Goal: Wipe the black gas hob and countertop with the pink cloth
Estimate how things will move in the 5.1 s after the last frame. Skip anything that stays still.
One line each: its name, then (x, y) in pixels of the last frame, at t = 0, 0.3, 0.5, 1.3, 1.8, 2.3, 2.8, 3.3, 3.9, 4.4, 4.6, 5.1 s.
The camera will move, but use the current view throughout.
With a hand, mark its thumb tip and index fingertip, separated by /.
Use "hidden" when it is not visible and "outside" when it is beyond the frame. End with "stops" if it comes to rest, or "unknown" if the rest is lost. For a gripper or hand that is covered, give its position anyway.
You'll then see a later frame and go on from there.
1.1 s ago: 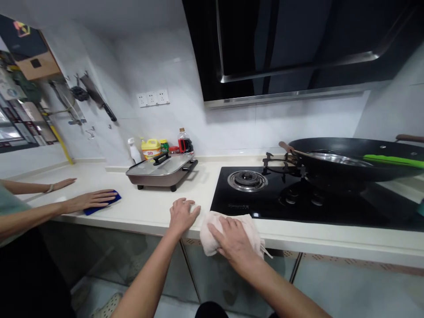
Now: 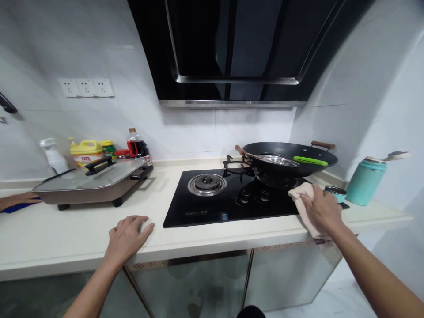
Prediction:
pink cloth: (313, 210) (312, 206) (298, 209) (270, 218) (232, 224) (199, 212) (199, 214) (200, 225) (246, 224) (304, 224) (256, 235) (209, 245)
right hand: (304, 194)/(313, 187) (294, 191)/(302, 193) (279, 193)/(285, 193) (255, 203)/(256, 203) (216, 214)/(215, 212) (181, 203)/(185, 201) (185, 205)/(185, 201) (179, 227)/(180, 213) (232, 224)/(227, 210) (283, 213)/(286, 204) (241, 228)/(243, 217) (200, 264)/(193, 237)

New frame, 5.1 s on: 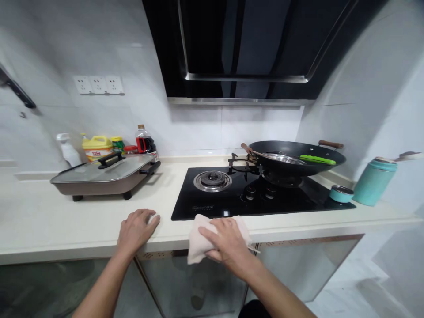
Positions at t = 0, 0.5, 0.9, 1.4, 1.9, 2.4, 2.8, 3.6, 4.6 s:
pink cloth: (215, 238) (328, 230) (287, 232) (181, 246) (185, 225) (187, 209) (187, 184) hidden (167, 188)
left hand: (157, 216)/(155, 215) (159, 216)/(156, 215) (159, 218)/(158, 216) (154, 213)/(156, 215) (150, 213)/(153, 212) (204, 203)/(194, 197) (201, 181)/(195, 177) unknown
right hand: (207, 255)/(200, 230) (319, 240)/(314, 218) (283, 242)/(272, 221) (167, 251)/(167, 229) unknown

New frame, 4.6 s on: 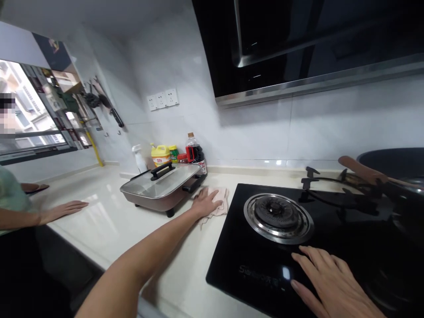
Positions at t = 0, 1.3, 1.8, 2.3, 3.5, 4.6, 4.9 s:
pink cloth: (212, 204) (230, 228) (257, 187) hidden (246, 228) outside (216, 281)
left hand: (222, 201)/(217, 191) (241, 223)/(241, 211) (268, 192)/(265, 187) unknown
right hand: (304, 294)/(290, 262) (291, 274)/(287, 257) (291, 276)/(291, 265) (291, 275)/(288, 263) (313, 276)/(326, 305) (313, 265)/(328, 288) (310, 267)/(330, 291)

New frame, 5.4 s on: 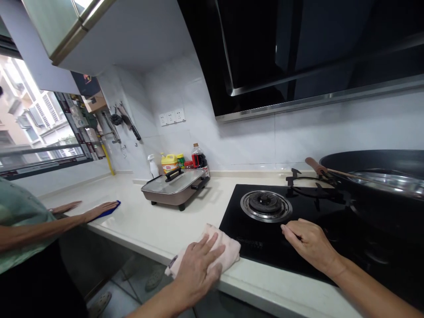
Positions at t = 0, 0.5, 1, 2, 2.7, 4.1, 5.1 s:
pink cloth: (209, 253) (244, 263) (341, 290) (201, 253) (248, 282) hidden hidden
left hand: (216, 263)/(223, 246) (264, 293)/(268, 265) outside/(395, 306) (216, 257)/(215, 244) (269, 295)/(265, 277) unknown
right hand: (282, 228)/(294, 243) (305, 246)/(311, 260) outside outside outside outside outside

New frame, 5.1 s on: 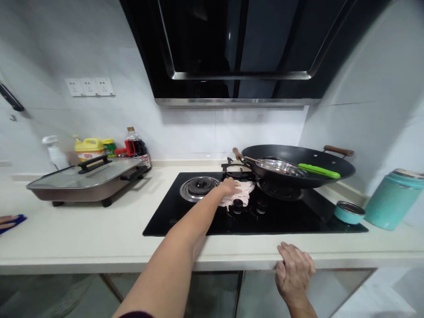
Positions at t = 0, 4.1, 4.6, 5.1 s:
pink cloth: hidden (184, 265) (121, 265) (189, 264)

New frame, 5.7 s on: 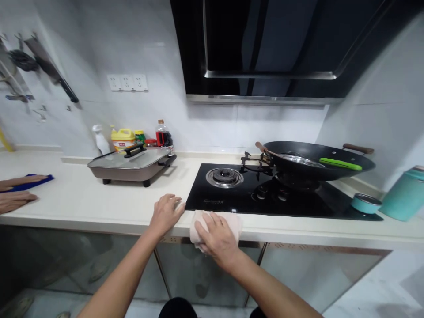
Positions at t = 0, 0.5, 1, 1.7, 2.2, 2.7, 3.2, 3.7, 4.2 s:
pink cloth: (216, 230) (312, 236) (304, 234) (274, 231) (323, 213) (314, 215) (302, 212) (278, 219) (267, 224)
right hand: (199, 243)/(194, 222) (297, 245)/(299, 226) (286, 245)/(285, 222) (273, 223)/(271, 214) (323, 193)/(335, 193) (301, 193)/(305, 194) (293, 194)/(292, 195) (270, 199)/(269, 199) (257, 206)/(258, 208)

